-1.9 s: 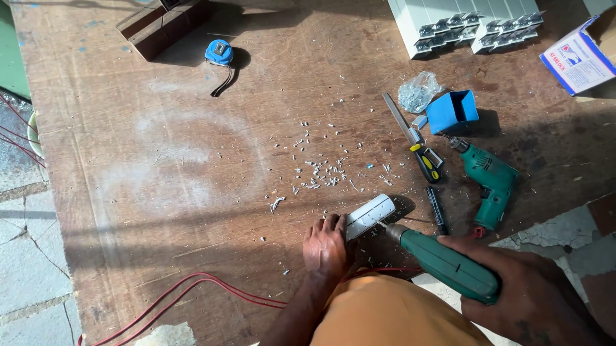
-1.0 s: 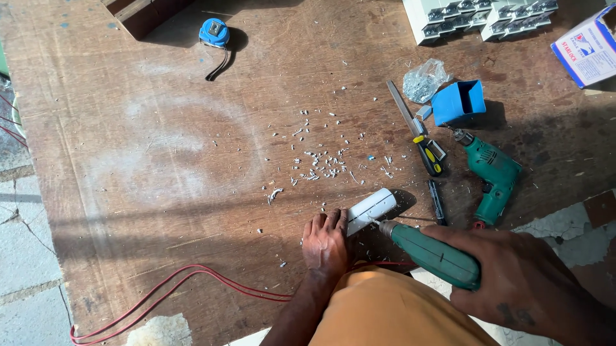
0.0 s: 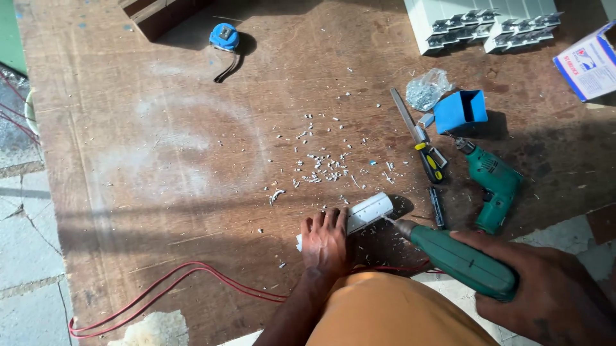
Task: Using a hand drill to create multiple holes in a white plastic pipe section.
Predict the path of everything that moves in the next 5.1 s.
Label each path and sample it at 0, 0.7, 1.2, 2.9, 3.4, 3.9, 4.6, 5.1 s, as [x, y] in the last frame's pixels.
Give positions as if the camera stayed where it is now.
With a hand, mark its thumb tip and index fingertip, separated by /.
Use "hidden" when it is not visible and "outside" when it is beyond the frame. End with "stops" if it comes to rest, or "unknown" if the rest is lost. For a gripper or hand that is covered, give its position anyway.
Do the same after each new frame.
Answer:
white plastic pipe section: [351, 220] [350, 218] [360, 222] [355, 222] [352, 224] [361, 220] [341, 201] [302, 204]
green electric drill: [458, 259] [430, 264] [422, 260] [502, 260] hidden hidden [452, 283] [454, 287]
left hand: [346, 243]/[340, 205] [348, 237]/[341, 205] [349, 239]/[348, 209] [348, 234]/[351, 212] [327, 257]/[313, 218] [336, 248]/[323, 217] [318, 217]/[303, 196] [301, 202]/[296, 186]
right hand: [482, 299]/[464, 234] [441, 304]/[437, 240] [433, 306]/[424, 242] [516, 302]/[488, 235] unknown

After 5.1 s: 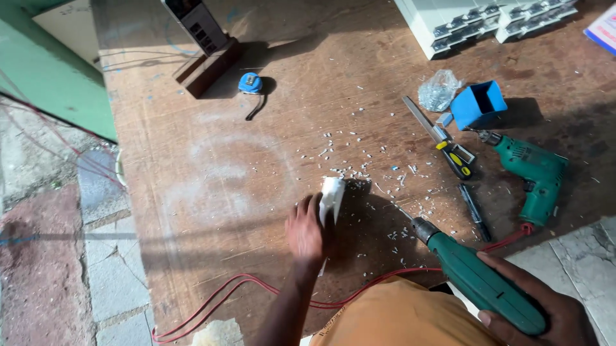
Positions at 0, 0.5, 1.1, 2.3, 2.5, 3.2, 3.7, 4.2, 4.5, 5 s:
white plastic pipe section: [330, 211] [361, 227] [366, 225] [371, 227] stops
green electric drill: [481, 281] [450, 281] [447, 275] [434, 263] [441, 266] [444, 272] [441, 268] [442, 271] [449, 273] [447, 268]
left hand: [328, 210]/[323, 196] [364, 247]/[348, 214] [371, 242]/[355, 214] [369, 244]/[356, 215] [375, 245]/[362, 216] [366, 241]/[360, 212] [362, 246]/[361, 213] [371, 248]/[366, 213] [366, 245]/[364, 210] [364, 247]/[360, 214]
right hand: [484, 313]/[487, 257] [460, 317]/[455, 259] [453, 310]/[447, 254] [436, 295]/[436, 243] [442, 297]/[442, 245] [447, 301]/[444, 248] [447, 304]/[443, 246] [446, 306]/[444, 251] [456, 308]/[454, 250] [450, 304]/[448, 245]

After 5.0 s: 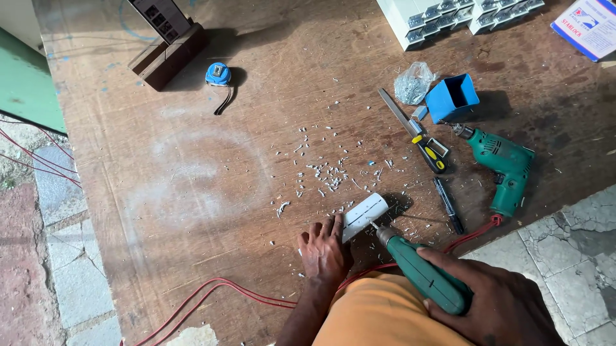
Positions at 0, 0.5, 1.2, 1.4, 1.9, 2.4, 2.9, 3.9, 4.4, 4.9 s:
green electric drill: [424, 271] [426, 267] [425, 239] [418, 239] [416, 246] [445, 259] [431, 258] [428, 259] [409, 261] [435, 267]
right hand: [428, 309]/[424, 247] [429, 304]/[428, 244] [430, 272]/[423, 220] [429, 271]/[420, 221] [425, 280]/[412, 227] [454, 298]/[448, 238] [438, 293]/[433, 239] [443, 296]/[432, 237] [422, 292]/[413, 237] [445, 302]/[439, 246]

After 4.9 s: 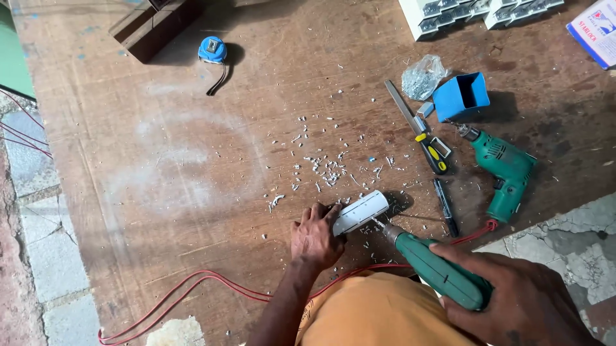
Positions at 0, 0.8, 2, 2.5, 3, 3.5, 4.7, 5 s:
white plastic pipe section: [346, 219] [347, 216] [352, 219] [350, 217] [352, 223] [337, 233] stops
green electric drill: [437, 268] [430, 258] [434, 272] [428, 269] [436, 273] [445, 279] [439, 275] [440, 273]
right hand: [445, 305]/[442, 247] [434, 300]/[432, 236] [441, 315]/[434, 250] [438, 311]/[431, 245] [443, 310]/[435, 245] [451, 319]/[448, 253] [440, 311]/[438, 250] [441, 310]/[441, 249]

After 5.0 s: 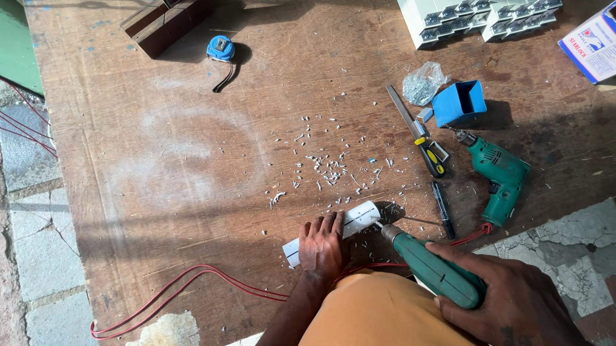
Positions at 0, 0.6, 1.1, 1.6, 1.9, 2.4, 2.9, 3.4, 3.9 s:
green electric drill: [434, 267] [427, 244] [433, 251] [425, 240] [418, 234] [416, 237] [409, 245] [431, 263] [412, 256]
right hand: [435, 303]/[435, 245] [439, 281]/[429, 229] [440, 288]/[436, 232] [435, 276]/[426, 225] [428, 262]/[416, 216] [430, 272]/[415, 220] [421, 279]/[399, 226] [445, 308]/[434, 244] [427, 293]/[415, 235]

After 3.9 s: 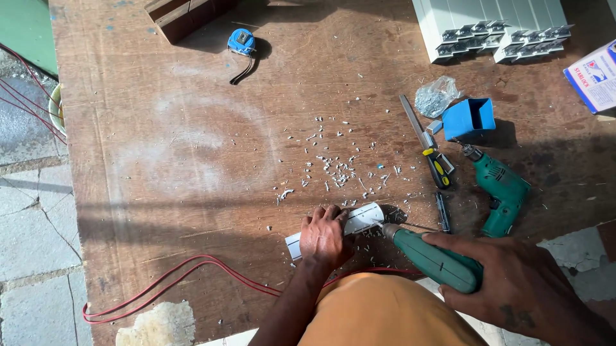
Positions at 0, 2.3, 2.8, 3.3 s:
white plastic pipe section: [339, 230] [348, 211] [332, 185] [284, 179]
green electric drill: [431, 259] hidden [540, 238] [564, 271]
left hand: [357, 238]/[346, 210] [326, 177]/[376, 166] [344, 178]/[329, 146] [271, 168]/[260, 160]

